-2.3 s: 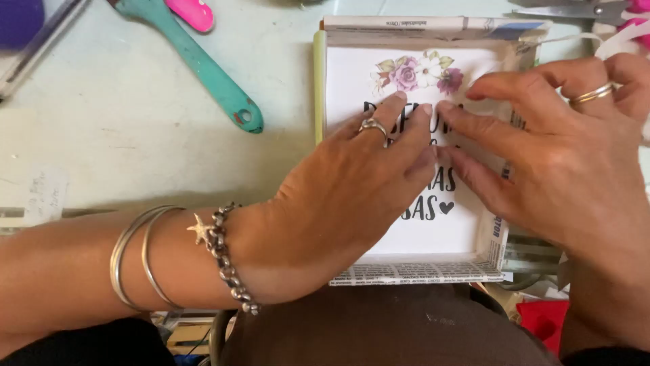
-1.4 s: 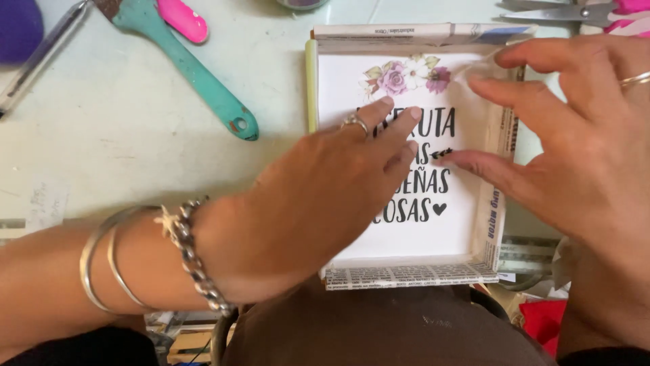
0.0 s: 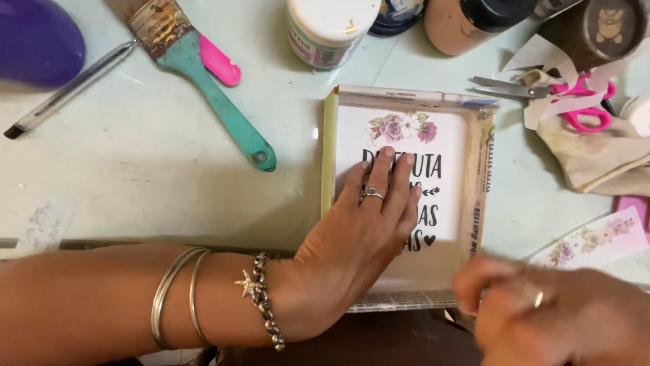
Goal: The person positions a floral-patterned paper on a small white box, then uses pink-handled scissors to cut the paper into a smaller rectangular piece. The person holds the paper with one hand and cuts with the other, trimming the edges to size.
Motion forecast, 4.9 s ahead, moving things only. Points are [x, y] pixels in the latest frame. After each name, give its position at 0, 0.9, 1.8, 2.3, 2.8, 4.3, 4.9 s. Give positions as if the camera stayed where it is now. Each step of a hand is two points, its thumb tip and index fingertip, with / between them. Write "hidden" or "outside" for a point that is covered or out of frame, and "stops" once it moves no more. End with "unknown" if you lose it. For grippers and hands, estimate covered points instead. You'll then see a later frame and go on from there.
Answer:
small floral cutout: [403, 127] [403, 127] [403, 127] [403, 127] [403, 127] [419, 120] [422, 125]
left hand: [389, 226]/[417, 185] [398, 224]/[410, 189] [392, 244]/[413, 189] [371, 229]/[410, 166] [344, 162]/[419, 116] [365, 196]/[401, 145] [358, 205]/[392, 152]
right hand: outside/[492, 358] [406, 210]/[392, 121] [422, 192]/[428, 119] [434, 231]/[427, 172] [423, 250]/[408, 180] [445, 168]/[450, 141] [439, 167]/[447, 151]

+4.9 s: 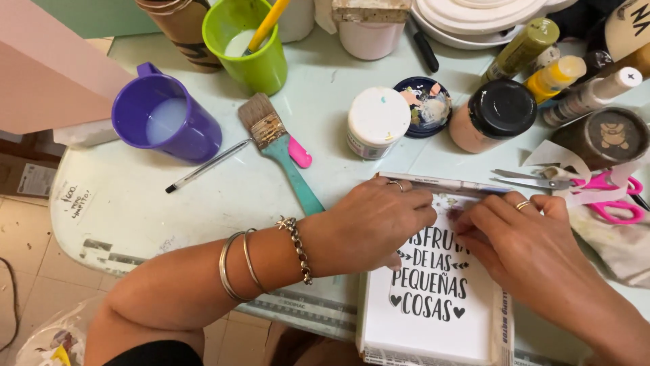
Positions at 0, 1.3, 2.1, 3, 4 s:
left hand: [390, 266]/[418, 224] [397, 263]/[430, 215] [396, 261]/[432, 216] [397, 262]/[429, 219] [404, 259]/[422, 234]
right hand: [461, 241]/[467, 229] [464, 234]/[466, 224] [458, 230]/[465, 222] [458, 230]/[467, 223] [468, 225]/[474, 217]

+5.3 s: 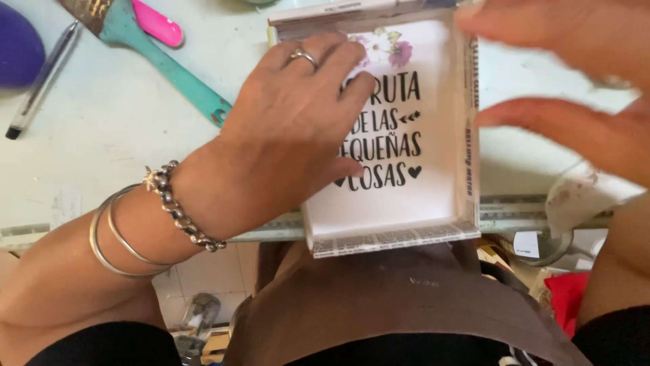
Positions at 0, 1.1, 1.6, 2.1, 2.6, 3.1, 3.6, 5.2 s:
shallow box with printed Spanish quote: [384, 127] [380, 150] stops
long floral paper strip: [584, 193] [600, 64] [413, 28] [368, 15] [341, 31] [361, 29] [387, 86] [243, 8]
small floral cutout: [381, 49] hidden hidden hidden hidden hidden hidden [357, 78]

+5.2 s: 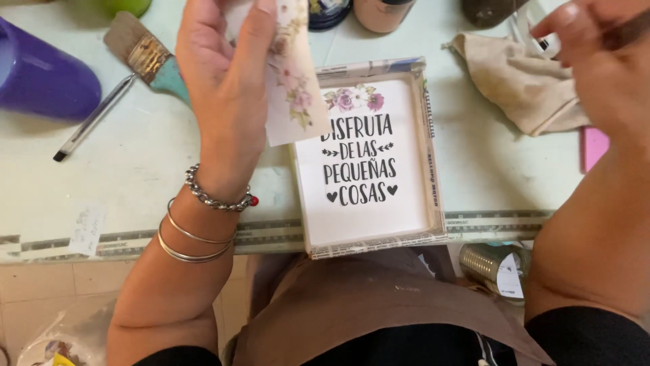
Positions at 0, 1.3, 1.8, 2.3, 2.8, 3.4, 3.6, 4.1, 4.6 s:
shallow box with printed Spanish quote: [366, 158] [393, 148] [351, 144] [277, 137] stops
long floral paper strip: [286, 61] [184, 140] [210, 139] [200, 112] [142, 87] [164, 110] [163, 112] [164, 111] [141, 99]
pink-handled scissors: hidden hidden hidden [388, 89] [284, 151] [263, 176] [265, 174] [264, 175] [284, 148]
small floral cutout: [353, 99] [394, 96] [385, 88] [372, 76] stops
left hand: outside [163, 113]/[149, 98] [212, 131]/[194, 109] [227, 144]/[183, 87] [182, 138]/[128, 70] [184, 148]/[123, 80] [185, 151]/[123, 82] [186, 151]/[124, 81] [182, 144]/[112, 82]
right hand: [568, 3]/[544, 35] [465, 119]/[475, 130] unknown

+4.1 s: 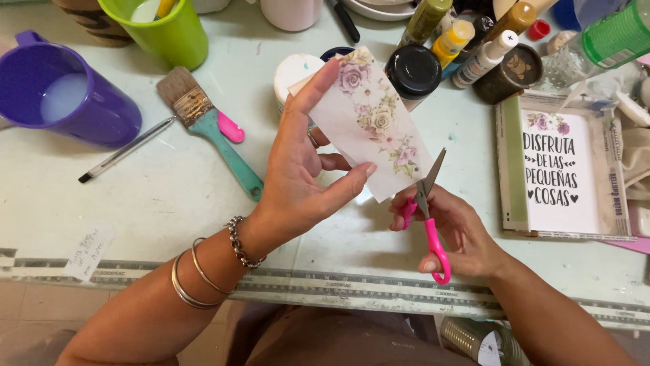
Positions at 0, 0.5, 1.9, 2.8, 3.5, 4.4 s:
long floral paper strip: [368, 112] [340, 92] [370, 117] [397, 137] [425, 192] [397, 133]
pink-handled scissors: [427, 211] [447, 184] [446, 196] [527, 172] [573, 185] [460, 208]
left hand: [372, 165]/[332, 67] [364, 155]/[312, 65] [377, 172]/[344, 90] [340, 127]/[295, 75] [372, 169]/[376, 141] [371, 165]/[375, 106]
right hand: [421, 265]/[401, 199] [426, 231]/[421, 180] [436, 250]/[421, 175] [516, 233]/[499, 150] [576, 249]/[524, 179] [465, 270]/[435, 199]

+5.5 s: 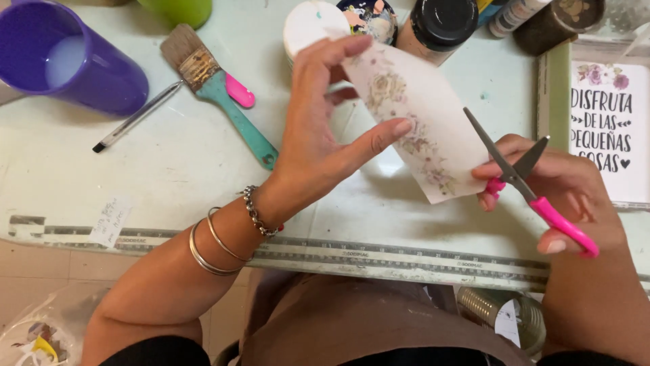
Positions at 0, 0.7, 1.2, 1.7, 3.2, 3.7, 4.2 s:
long floral paper strip: [411, 117] [434, 203] [421, 224] [434, 95] [431, 87] [438, 94] [436, 96]
pink-handled scissors: [523, 186] [520, 202] [548, 170] [501, 153] [460, 180] [459, 172] [458, 173]
left hand: [403, 124]/[366, 43] [434, 221]/[462, 146] [425, 229]/[431, 209] [395, 108]/[394, 115] [390, 112]/[390, 127] [401, 115]/[396, 132] [401, 118]/[397, 131]
right hand: [539, 249]/[483, 175] [550, 258]/[471, 199] [569, 230]/[497, 163] [470, 202]/[461, 148] [442, 220]/[428, 172] [446, 214]/[435, 170] [446, 215]/[434, 169]

